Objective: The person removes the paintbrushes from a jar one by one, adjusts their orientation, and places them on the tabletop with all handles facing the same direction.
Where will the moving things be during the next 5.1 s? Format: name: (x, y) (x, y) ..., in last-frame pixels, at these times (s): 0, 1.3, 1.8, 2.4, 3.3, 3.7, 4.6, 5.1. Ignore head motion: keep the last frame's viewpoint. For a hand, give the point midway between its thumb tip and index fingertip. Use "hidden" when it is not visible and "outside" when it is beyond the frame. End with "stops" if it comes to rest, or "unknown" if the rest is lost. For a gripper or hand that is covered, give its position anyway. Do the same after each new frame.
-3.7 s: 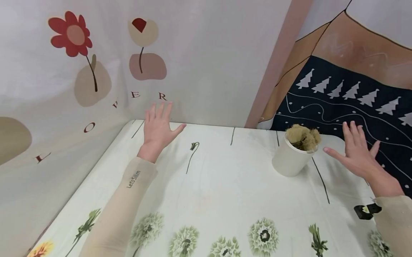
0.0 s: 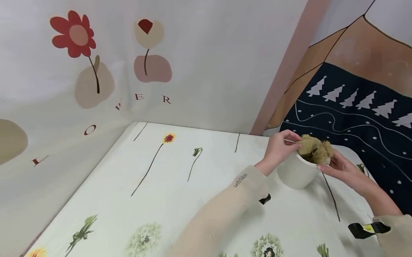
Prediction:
paintbrush with orange handle: (307, 146) (306, 143) (296, 132) (273, 133) (253, 138) (247, 140) (251, 152) (251, 156)
left hand: (296, 144) (292, 122) (285, 109) (261, 111) (241, 117) (235, 120) (239, 130) (240, 133)

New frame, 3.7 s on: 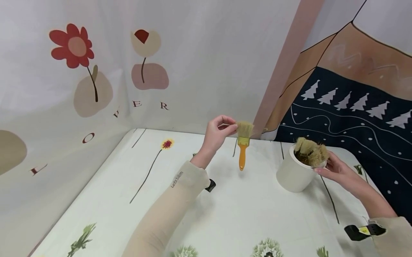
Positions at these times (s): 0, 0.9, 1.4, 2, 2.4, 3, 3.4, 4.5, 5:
paintbrush with orange handle: hidden (245, 150) (246, 155) (248, 162) (249, 163) (247, 167) (247, 175) stops
left hand: (231, 125) (236, 134) (237, 137) (239, 145) (239, 147) (235, 148) (233, 147) (239, 143) (247, 142)

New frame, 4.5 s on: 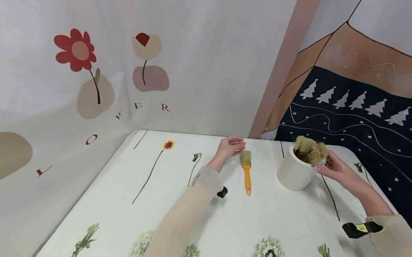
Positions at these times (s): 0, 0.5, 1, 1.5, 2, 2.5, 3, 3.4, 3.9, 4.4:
paintbrush with orange handle: hidden hidden hidden hidden hidden hidden hidden (318, 153) (318, 153) (311, 148)
left hand: (239, 143) (247, 142) (259, 142) (274, 145) (291, 150) (308, 157) (313, 161) (311, 162) (308, 156) (303, 144)

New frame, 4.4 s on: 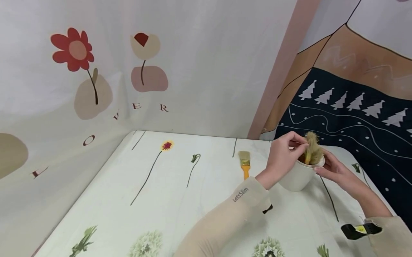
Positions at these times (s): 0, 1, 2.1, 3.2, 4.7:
paintbrush with orange handle: (310, 148) (290, 129) (257, 134) (236, 143) (229, 165)
left hand: (302, 145) (276, 113) (242, 115) (222, 125) (216, 145)

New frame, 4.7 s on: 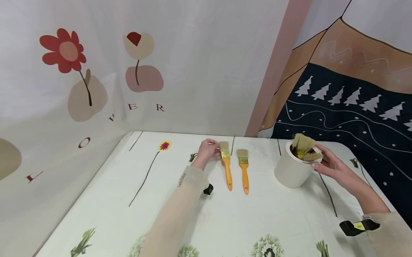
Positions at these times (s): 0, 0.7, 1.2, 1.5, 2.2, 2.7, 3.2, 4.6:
left hand: (213, 144) (214, 149) (214, 145) (214, 141) (217, 136) (224, 135) (234, 135) (280, 145)

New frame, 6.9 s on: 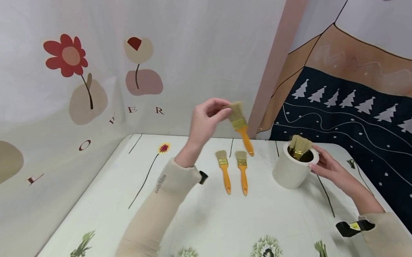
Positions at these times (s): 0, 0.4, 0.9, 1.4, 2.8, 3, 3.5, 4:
paintbrush with orange handle: (241, 128) (207, 145) (204, 163) (208, 170) stops
left hand: (226, 108) (192, 124) (191, 142) (196, 151) (196, 152) (195, 149) (198, 145) (205, 142)

